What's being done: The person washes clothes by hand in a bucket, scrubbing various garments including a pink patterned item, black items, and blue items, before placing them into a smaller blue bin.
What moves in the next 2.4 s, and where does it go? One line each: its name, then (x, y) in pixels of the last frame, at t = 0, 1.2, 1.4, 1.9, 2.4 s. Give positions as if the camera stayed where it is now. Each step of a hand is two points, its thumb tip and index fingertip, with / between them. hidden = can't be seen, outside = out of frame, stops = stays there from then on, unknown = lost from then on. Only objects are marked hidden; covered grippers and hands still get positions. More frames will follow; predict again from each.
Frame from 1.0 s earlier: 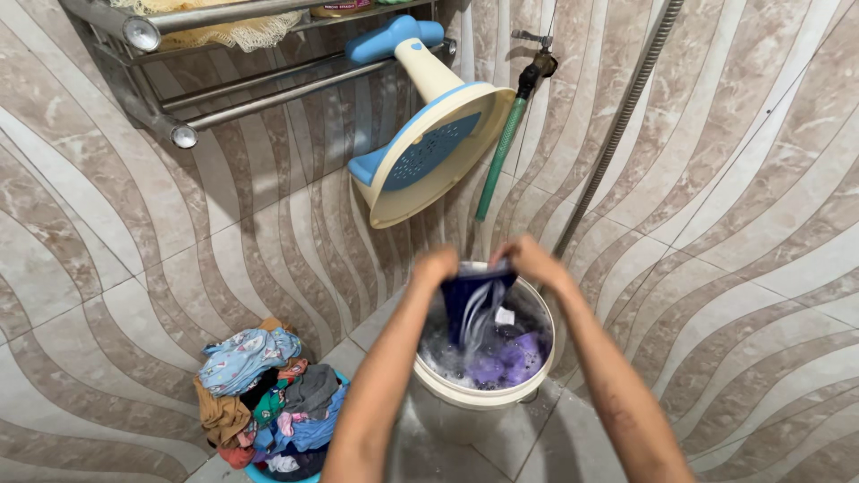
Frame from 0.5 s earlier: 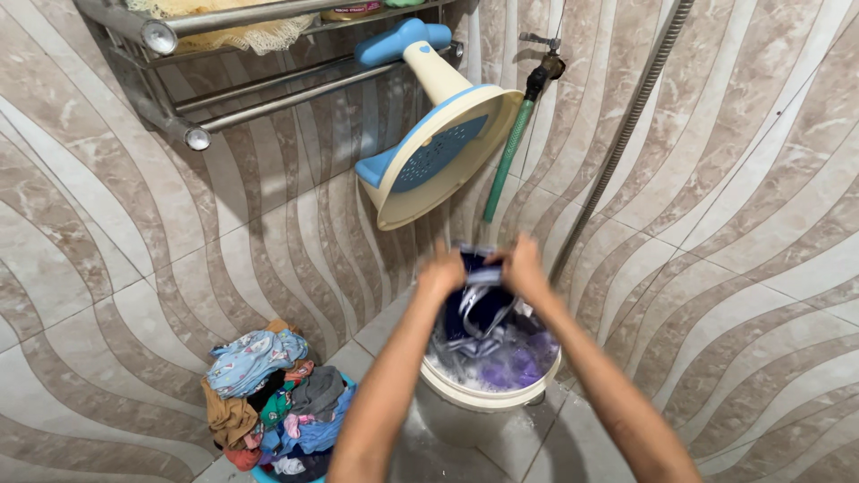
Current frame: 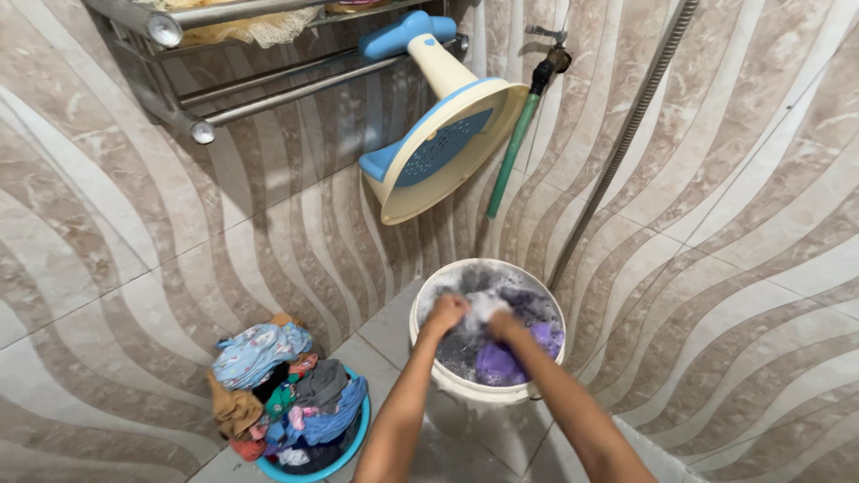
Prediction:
navy garment with white stripes: hidden (467, 316) (475, 332) (471, 266) (466, 294)
left hand: (470, 304)/(469, 303) (463, 312)/(452, 296) (477, 304)/(458, 294) (460, 250)/(484, 257) (458, 292)/(449, 279)
right hand: (483, 321)/(485, 318) (473, 319)/(470, 301) (475, 323)/(474, 314) (461, 233)/(465, 230) (466, 281)/(479, 274)

